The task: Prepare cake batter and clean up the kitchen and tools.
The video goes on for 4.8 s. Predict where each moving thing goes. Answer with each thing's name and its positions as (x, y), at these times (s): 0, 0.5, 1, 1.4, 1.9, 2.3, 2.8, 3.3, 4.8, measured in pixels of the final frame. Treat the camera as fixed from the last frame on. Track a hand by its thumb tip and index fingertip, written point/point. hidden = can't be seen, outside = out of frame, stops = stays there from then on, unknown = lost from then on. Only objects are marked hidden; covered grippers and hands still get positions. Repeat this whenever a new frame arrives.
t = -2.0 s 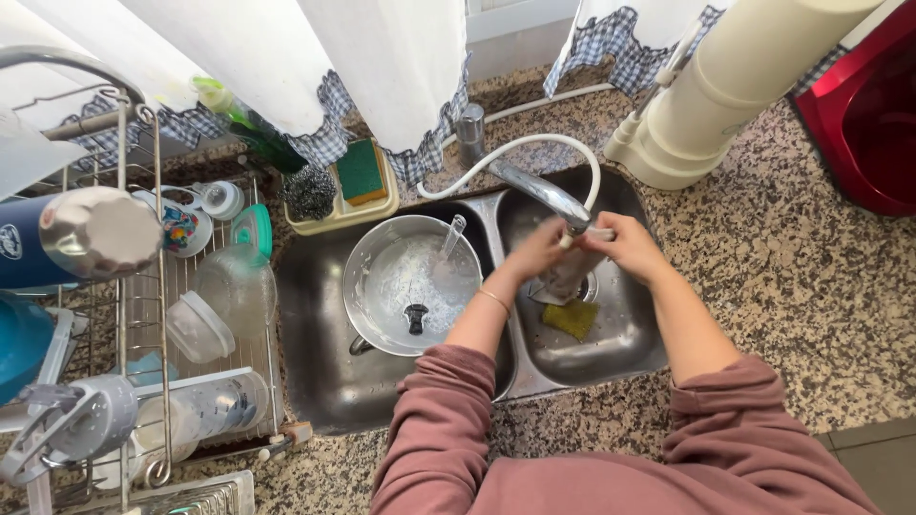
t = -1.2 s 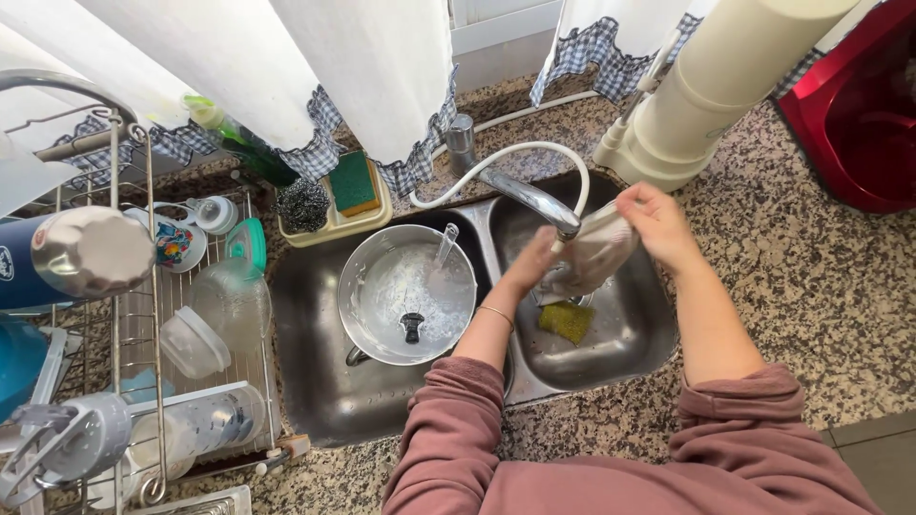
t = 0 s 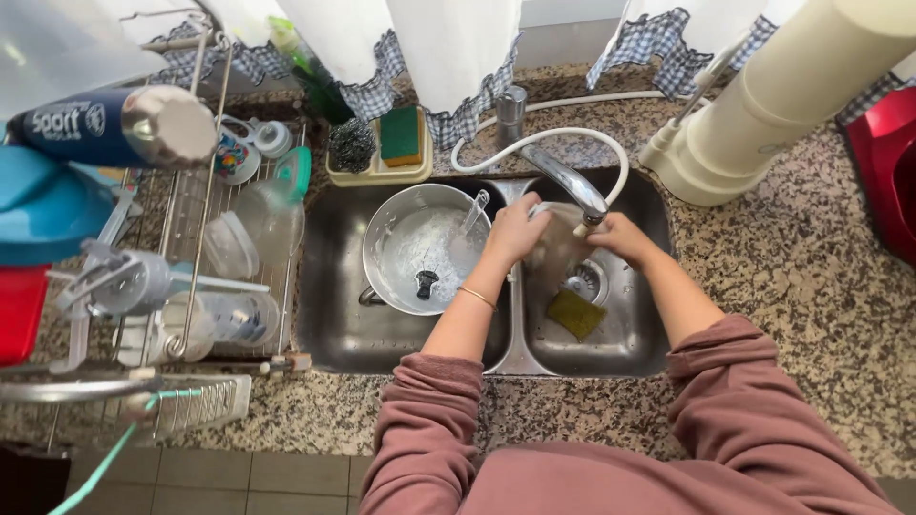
white dishcloth: (555, 243) (570, 239) (579, 263) (563, 256) (586, 258) (577, 268) (584, 260) (579, 287) (519, 312)
left hand: (552, 216)/(543, 209) (567, 200)/(553, 199) (556, 243)/(542, 233) (534, 254)/(569, 241) (572, 248)/(574, 231) (585, 290)/(580, 285) (569, 247)/(572, 237) (597, 320)/(594, 311) (557, 336)/(570, 317)
right hand: (583, 247)/(577, 231) (555, 273)/(553, 238) (591, 246)/(574, 235) (575, 257)/(568, 236) (577, 227)/(565, 234) (571, 251)/(571, 242) (573, 228)/(570, 234) (572, 270)/(579, 275) (563, 349)/(560, 307)

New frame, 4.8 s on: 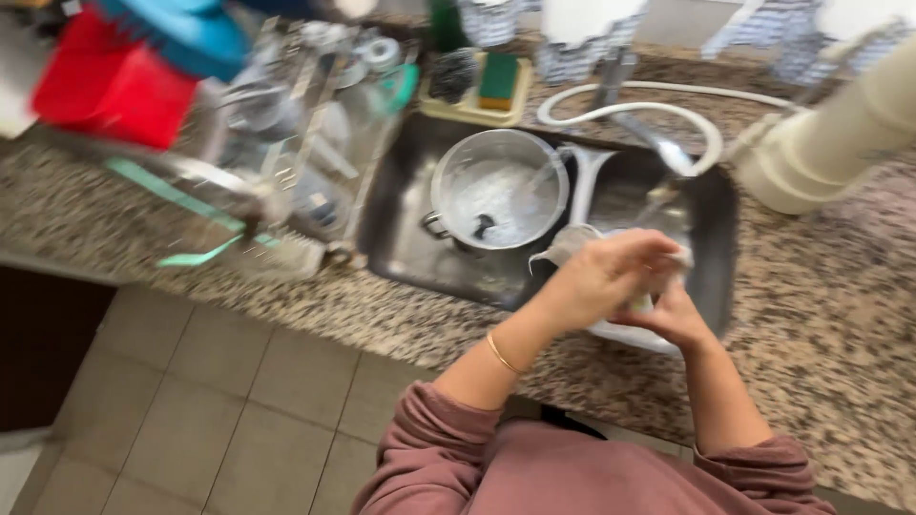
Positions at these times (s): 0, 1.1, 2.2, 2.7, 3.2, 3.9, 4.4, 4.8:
white dishcloth: (594, 255) (210, 293) (521, 389) (785, 459) outside outside outside outside
left hand: (642, 265)/(661, 250) (208, 277)/(152, 287) (551, 369)/(501, 317) (851, 477)/(777, 389) outside outside outside outside
right hand: (617, 311)/(626, 271) (276, 313)/(256, 304) (592, 412)/(573, 403) outside/(863, 502) outside outside outside outside

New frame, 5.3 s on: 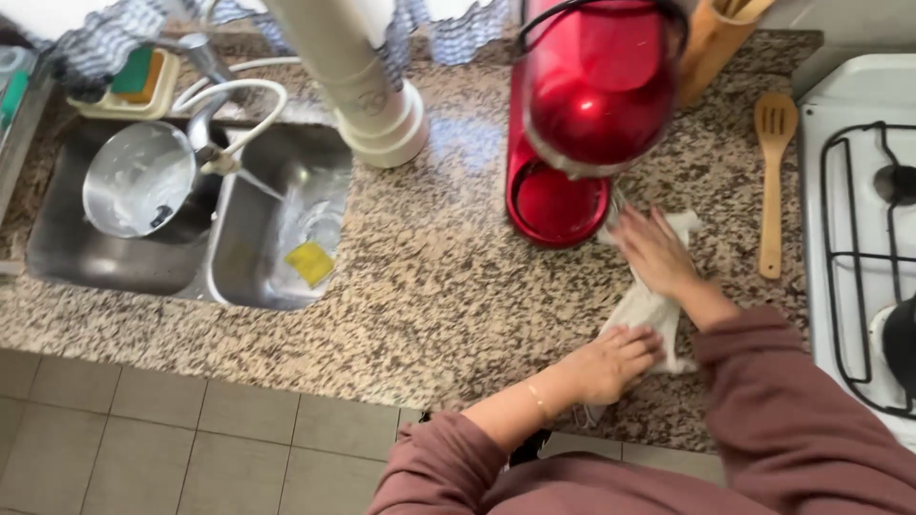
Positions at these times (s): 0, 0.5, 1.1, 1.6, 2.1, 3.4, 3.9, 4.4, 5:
white dishcloth: (647, 298) (503, 342) (328, 322) (273, 272) (310, 214) (277, 207) (251, 183) (304, 209) (302, 208)
left hand: (638, 378)/(657, 347) (441, 402)/(472, 383) (295, 364)/(306, 354) (241, 264)/(239, 259) (304, 190)/(308, 183) (248, 183)/(246, 175) (202, 150)/(184, 139) (297, 203)/(332, 201) (290, 200)/(291, 180)
right hand: (618, 246)/(611, 221) (506, 293)/(541, 257) (337, 343)/(319, 289) (266, 256)/(274, 262) (305, 203)/(311, 186) (292, 216)/(300, 199) (290, 212)/(297, 204) (281, 194)/(279, 185) (302, 160)/(297, 189)

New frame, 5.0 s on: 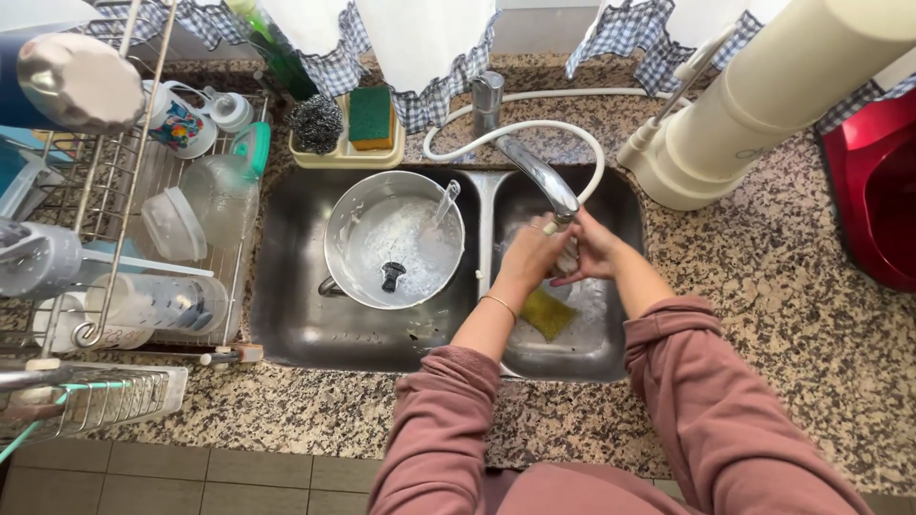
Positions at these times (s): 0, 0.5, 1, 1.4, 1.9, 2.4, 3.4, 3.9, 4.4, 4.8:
white dishcloth: (565, 255) (555, 256) (584, 278) (616, 299) (622, 297) (605, 304) (608, 314) (601, 297) (588, 322) (578, 393)
left hand: (553, 245)/(558, 223) (564, 275)/(562, 262) (567, 290)/(561, 264) (622, 287)/(625, 266) (578, 301)/(579, 278) (498, 256)/(515, 244) (511, 307)/(502, 286) (578, 303)/(578, 289) (562, 309)/(559, 287) (544, 421)/(554, 397)
right hand: (571, 201)/(549, 231) (552, 234)/(557, 239) (585, 296)/(605, 258) (587, 309)/(584, 268) (662, 262)/(652, 245) (697, 279)/(675, 266) (678, 308)/(688, 283) (600, 335)/(616, 292) (622, 305)/(621, 288) (617, 395)/(590, 378)

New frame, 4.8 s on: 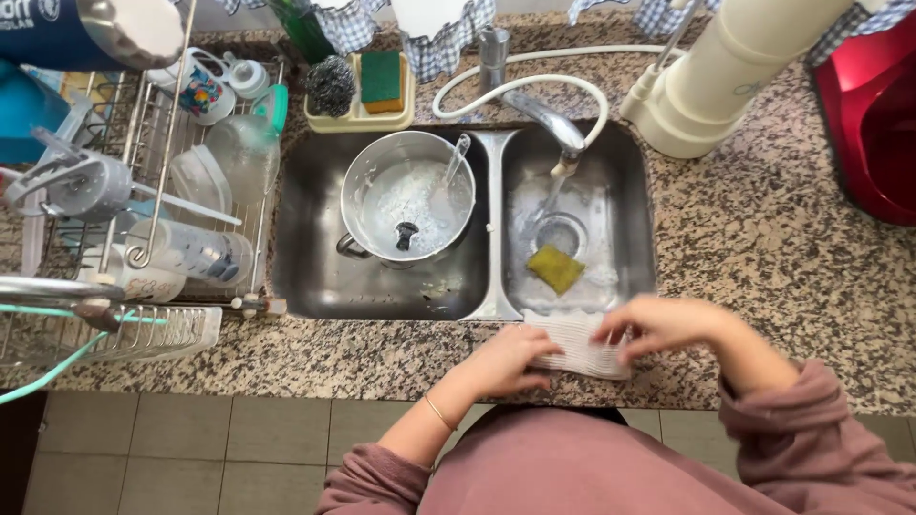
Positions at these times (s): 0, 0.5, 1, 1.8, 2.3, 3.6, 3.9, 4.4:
white dishcloth: (577, 345) (592, 364) stops
yellow-green sponge: (554, 267) (554, 267) (554, 267) (544, 189) (551, 192) (311, 3) (441, 165) (558, 242)
left hand: (546, 377)/(556, 354) (508, 306)/(503, 285) (495, 299)/(487, 280) (485, 291)/(475, 272) (358, 161)/(352, 140) outside (378, 71)/(374, 45) (499, 51)/(483, 42)
right hand: (619, 353)/(592, 338) (567, 265)/(557, 252) (559, 252)/(560, 247) (552, 178)/(535, 175) (539, 194)/(556, 210) outside (467, 147)/(442, 166) (575, 217)/(557, 227)

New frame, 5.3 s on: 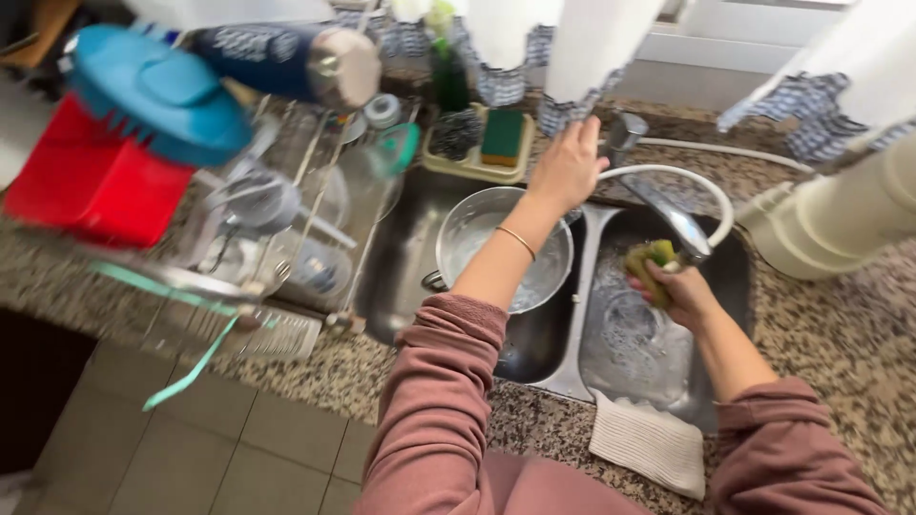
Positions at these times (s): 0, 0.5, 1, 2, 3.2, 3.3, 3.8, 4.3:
yellow-green sponge: (651, 269) (666, 319) (679, 329) (647, 328) (690, 283) (657, 293) (678, 275) (713, 292)
pink spatula with clear handle: hidden hidden hidden (544, 265) (668, 284) (672, 291) (660, 319) (675, 306)
left hand: (607, 160)/(594, 116) (610, 109)/(614, 97) (628, 108)/(630, 101) (558, 218)/(557, 242) (650, 306)/(651, 315) (644, 327)/(646, 335) (634, 348)/(633, 361) (649, 345)/(652, 364)
right hand: (650, 261)/(643, 252) (657, 310)/(660, 321) (672, 321)/(669, 327) (632, 340)/(637, 336) (669, 302)/(667, 279) (657, 307)/(649, 287) (681, 278)/(675, 270) (704, 280)/(698, 273)

